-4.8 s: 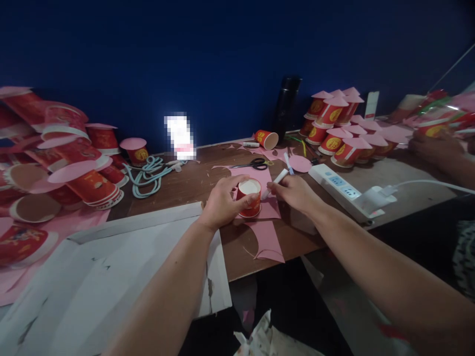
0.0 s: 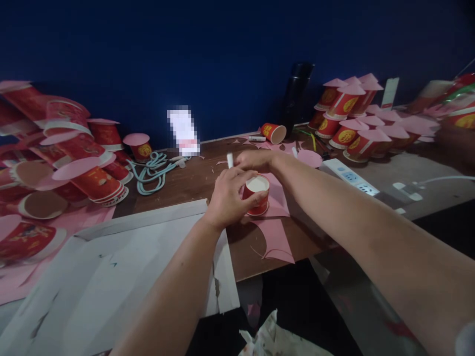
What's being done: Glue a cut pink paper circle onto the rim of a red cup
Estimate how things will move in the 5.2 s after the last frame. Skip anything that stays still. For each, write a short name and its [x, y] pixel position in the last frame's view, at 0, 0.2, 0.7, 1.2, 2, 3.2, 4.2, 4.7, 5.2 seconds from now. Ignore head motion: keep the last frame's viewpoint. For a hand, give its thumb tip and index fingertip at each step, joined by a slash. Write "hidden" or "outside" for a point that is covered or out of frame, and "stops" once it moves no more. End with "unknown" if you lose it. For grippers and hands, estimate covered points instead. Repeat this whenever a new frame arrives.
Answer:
red paper cup: [257, 195] [256, 196] [207, 169] [197, 173] stops
white marker pen: [230, 161] [259, 147] [281, 158] [284, 157] [276, 172] [274, 161] [289, 151] [305, 142] [272, 161]
pink paper sheet with circular cutouts: [275, 195] [275, 195] [275, 195] [275, 195] [257, 188] [241, 167] [259, 154] [286, 154] [242, 158]
left hand: [265, 193]/[259, 176] [264, 193]/[258, 176] [213, 165]/[195, 153] [199, 166]/[185, 160] [241, 196]/[234, 198] [178, 153]/[185, 135] [225, 155]/[223, 152] [249, 156]/[241, 163] [231, 170]/[229, 173]
right hand: [231, 163]/[236, 166] [250, 149]/[250, 154] [273, 154]/[268, 152] [277, 154]/[272, 150] [268, 180]/[273, 167] [266, 161]/[265, 157] [278, 149]/[278, 141] [295, 138]/[292, 133] [270, 168]/[260, 155]

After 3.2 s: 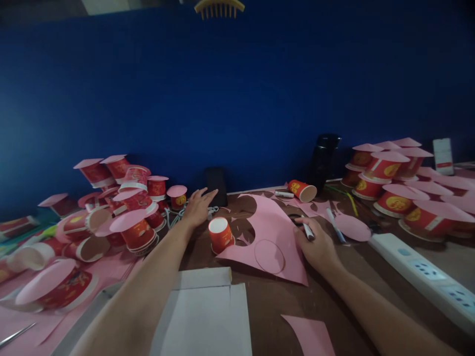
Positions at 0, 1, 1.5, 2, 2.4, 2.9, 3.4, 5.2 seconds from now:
white marker pen: [307, 229] [325, 224] [346, 218] [304, 230] hidden hidden hidden hidden
pink paper sheet with circular cutouts: [270, 237] [294, 244] [324, 250] [274, 248] [276, 262] [280, 271] [273, 269] hidden
black-handled scissors: [293, 226] [293, 226] [293, 226] [293, 226] [293, 226] [303, 230] [316, 235] [312, 240]
left hand: [208, 206]/[217, 191] [255, 227]/[252, 220] [280, 231]/[270, 232] [260, 244]/[257, 243] [257, 244]/[256, 246] [272, 253]/[270, 265] [277, 259]/[271, 253] unknown
right hand: [297, 228]/[296, 221] [312, 220]/[310, 210] [332, 214]/[327, 204] [303, 237]/[290, 220] [309, 229]/[296, 215] unknown

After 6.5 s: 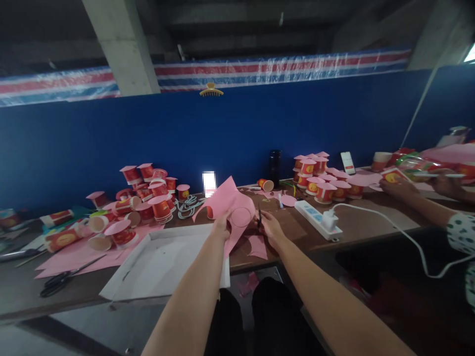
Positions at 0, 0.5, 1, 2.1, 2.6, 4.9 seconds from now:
pink paper sheet with circular cutouts: [232, 207] [232, 208] [231, 206] hidden [228, 193] [228, 190]
black-handled scissors: [260, 218] [258, 214] [256, 212] [249, 199] stops
right hand: [256, 212]/[255, 211] [253, 212]/[255, 209] [252, 210]/[254, 209] [244, 198]/[245, 202] [245, 199]/[246, 203] [246, 202]/[245, 204]

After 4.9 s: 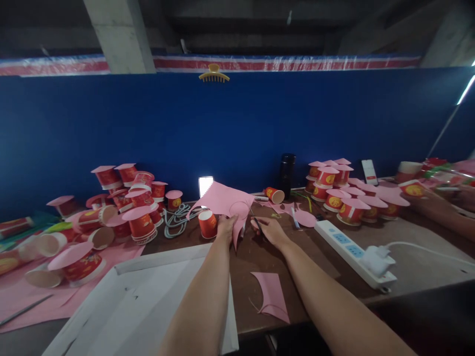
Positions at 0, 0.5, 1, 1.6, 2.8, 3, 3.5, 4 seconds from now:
left hand: [239, 213]/[233, 211] [238, 213]/[233, 213] [238, 214]/[232, 214] [236, 215]/[231, 216] [237, 217]/[232, 219] [237, 217]/[231, 220] [235, 217]/[229, 221] [234, 216]/[227, 221]

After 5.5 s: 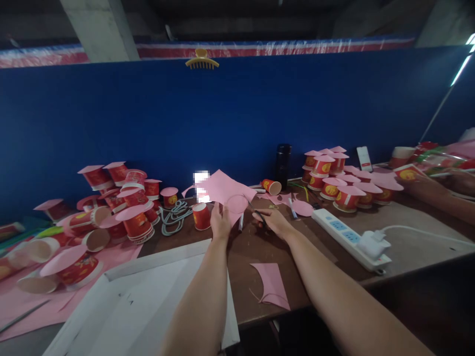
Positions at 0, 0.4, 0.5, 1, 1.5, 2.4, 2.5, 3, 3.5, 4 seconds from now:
pink paper sheet with circular cutouts: [228, 192] [241, 192] [241, 196] [231, 201] [242, 202] [230, 196] [230, 201] [234, 205] stops
left hand: [226, 204]/[225, 203] [237, 206]/[234, 206] [248, 208]/[246, 217] [231, 208]/[220, 196] [264, 216]/[265, 228] [231, 205]/[230, 206] [232, 206]/[229, 208] [234, 209]/[235, 215] stops

